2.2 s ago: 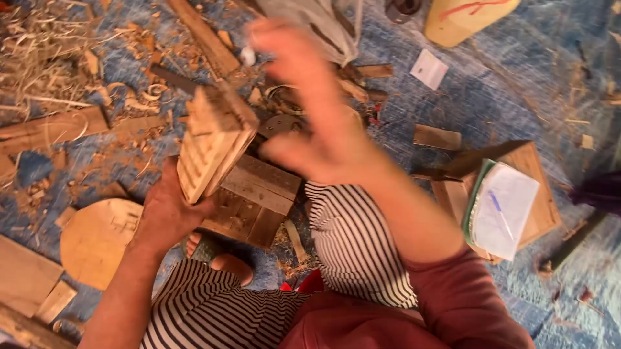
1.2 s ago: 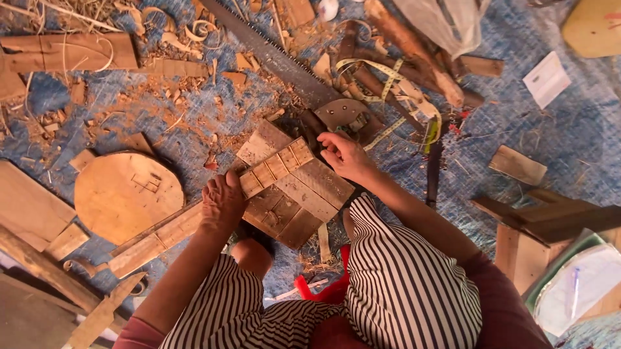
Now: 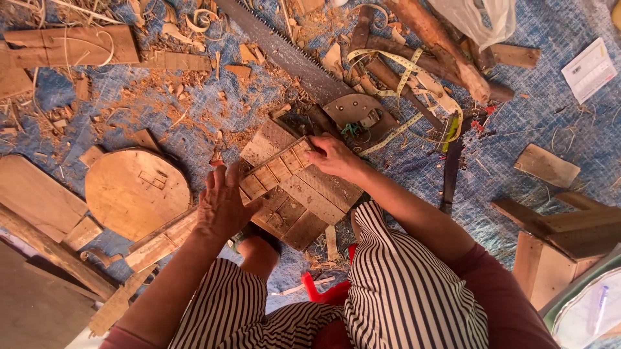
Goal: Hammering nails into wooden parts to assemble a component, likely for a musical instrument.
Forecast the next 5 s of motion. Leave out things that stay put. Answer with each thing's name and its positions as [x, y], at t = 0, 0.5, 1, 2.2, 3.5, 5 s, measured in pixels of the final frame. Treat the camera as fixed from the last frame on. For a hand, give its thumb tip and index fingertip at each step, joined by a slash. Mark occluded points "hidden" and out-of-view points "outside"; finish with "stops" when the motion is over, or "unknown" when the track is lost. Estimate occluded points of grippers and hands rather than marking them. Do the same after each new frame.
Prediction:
long fretted wooden instrument neck: [228, 199] [228, 200] [238, 193] [227, 204] [218, 213] [222, 206]
claw hammer with wooden handle: [412, 53] [412, 53] [412, 53] [412, 53] [443, 200] [375, 122]
left hand: [262, 202]/[235, 166] [286, 144]/[282, 147] [295, 174]/[272, 143] [279, 178]/[256, 157] [275, 182]/[257, 166] [276, 177]/[268, 157]
right hand: [307, 152]/[307, 142] [300, 154]/[302, 146] [303, 147]/[301, 138] [423, 107]/[420, 88] [438, 238]/[433, 218] [349, 184]/[347, 141]

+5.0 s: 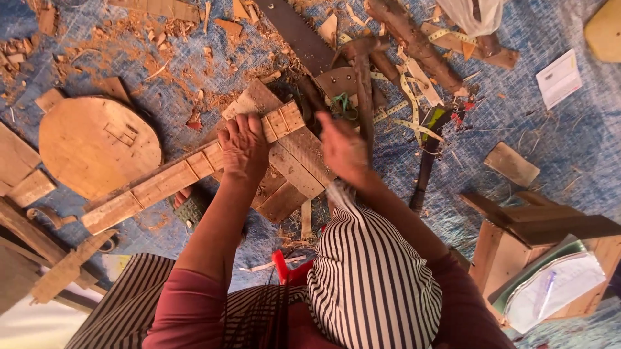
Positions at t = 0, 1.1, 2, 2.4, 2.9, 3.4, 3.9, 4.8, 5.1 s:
long fretted wooden instrument neck: [199, 165] [197, 173] [208, 177] [208, 177] [221, 182] [230, 182] [229, 185] stops
claw hammer with wooden handle: [364, 95] [364, 95] [382, 119] [340, 163] [342, 157] [353, 148] [347, 155] [351, 151] [340, 150]
left hand: [259, 142]/[254, 121] [290, 140]/[275, 103] [291, 142]/[278, 114] [288, 139]/[281, 118] [294, 140]/[291, 120] [307, 141]/[293, 122] [315, 142]/[291, 121] [321, 140]/[293, 120] [321, 144]/[292, 123]
right hand: [334, 151]/[337, 107] [303, 133]/[288, 106] [377, 149]/[378, 129] [355, 191]/[351, 156] [351, 183]/[351, 148] [350, 176]/[356, 139] [348, 184]/[355, 147] [356, 184]/[360, 149] [347, 177]/[342, 148]

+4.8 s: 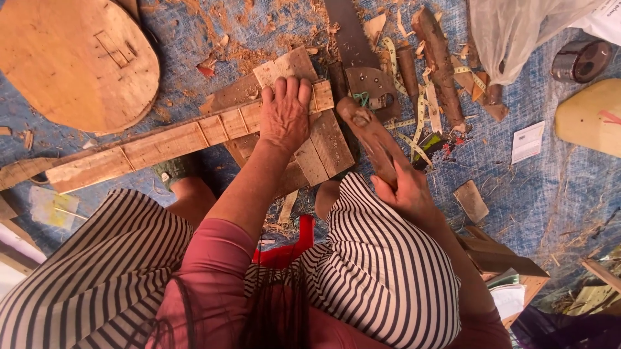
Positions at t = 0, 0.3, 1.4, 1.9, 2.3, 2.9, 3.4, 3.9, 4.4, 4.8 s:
long fretted wooden instrument neck: [197, 134] [195, 134] [197, 136] [200, 137] [199, 136] [207, 144] [201, 131] [194, 131] [190, 127] [189, 125]
claw hammer with wooden handle: [376, 147] [368, 142] [367, 141] [370, 144] [385, 158] [380, 142] [368, 143] [358, 143] [354, 143] [381, 123]
left hand: [322, 117]/[302, 82] [321, 121]/[300, 85] [313, 115]/[303, 86] [316, 120]/[302, 88] [313, 118]/[301, 88] [322, 120]/[299, 90] [319, 123]/[301, 91] [311, 122]/[300, 89] [305, 108]/[298, 84] [305, 119]/[294, 86]
right hand: [369, 181]/[384, 148] [364, 172]/[370, 141] [366, 164]/[374, 128] [361, 170]/[363, 128] [374, 176]/[381, 140] [362, 161]/[379, 129] [350, 166]/[369, 133] [347, 167]/[357, 134] [353, 168]/[355, 133] [367, 133]/[390, 114]

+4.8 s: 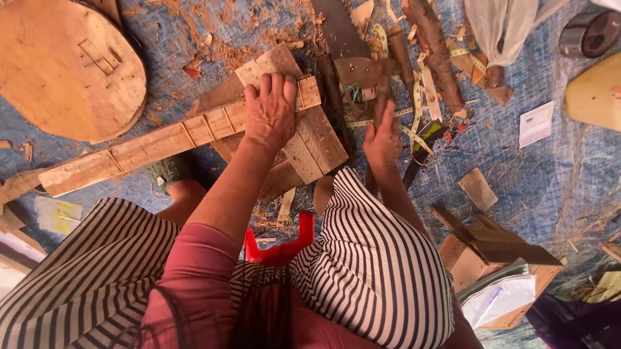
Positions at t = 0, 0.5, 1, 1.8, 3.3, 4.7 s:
left hand: [302, 115]/[286, 83] [299, 116]/[284, 82] [293, 112]/[281, 80] [288, 112]/[274, 77] [288, 115]/[272, 77] [267, 104]/[264, 80]
right hand: [371, 123]/[393, 102] [317, 115]/[315, 90] [314, 108]/[312, 88] [307, 110]/[306, 78] [302, 103]/[300, 74] [313, 115]/[311, 90]

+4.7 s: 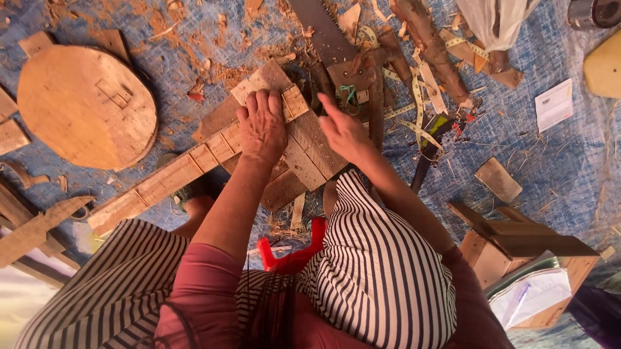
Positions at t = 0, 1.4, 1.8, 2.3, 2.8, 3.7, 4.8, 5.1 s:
long fretted wooden instrument neck: [206, 156] [202, 163] [206, 163] [206, 165] [207, 162] [193, 156] [208, 150] [226, 149]
claw hammer with wooden handle: [376, 102] [347, 147] [339, 157] [357, 152] [353, 152] [404, 171] [449, 160] [449, 160]
left hand: [279, 116]/[273, 94] [279, 122]/[274, 96] [278, 121]/[278, 99] [279, 121]/[277, 102] [280, 118]/[277, 98] [254, 128]/[240, 88] [287, 112]/[260, 75] [303, 133]/[280, 82]
right hand: [322, 120]/[318, 98] [348, 179]/[353, 146] [345, 178]/[346, 147] [362, 182]/[361, 151] [365, 180]/[354, 154] [404, 182]/[417, 166] [355, 156]/[348, 137] [310, 133]/[305, 105]

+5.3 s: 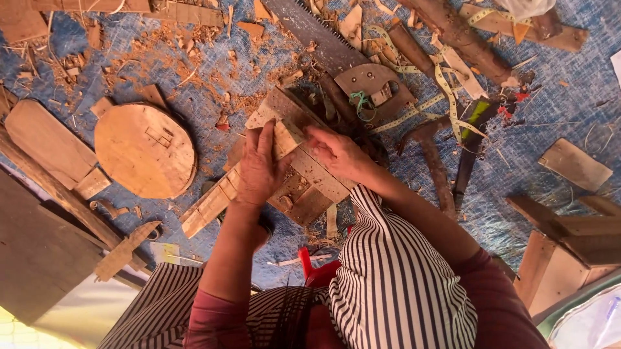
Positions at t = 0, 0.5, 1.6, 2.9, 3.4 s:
long fretted wooden instrument neck: [244, 177] [234, 177] [246, 176] [256, 160] [247, 164]
left hand: [296, 151]/[271, 116] [279, 153]/[267, 118] [295, 170]/[278, 128] [303, 163]/[287, 124] [163, 189]/[159, 203]
right hand: [316, 149]/[307, 128] [321, 151]/[310, 129] [319, 157]/[306, 119] [352, 146]/[353, 116] [314, 134]/[298, 111]

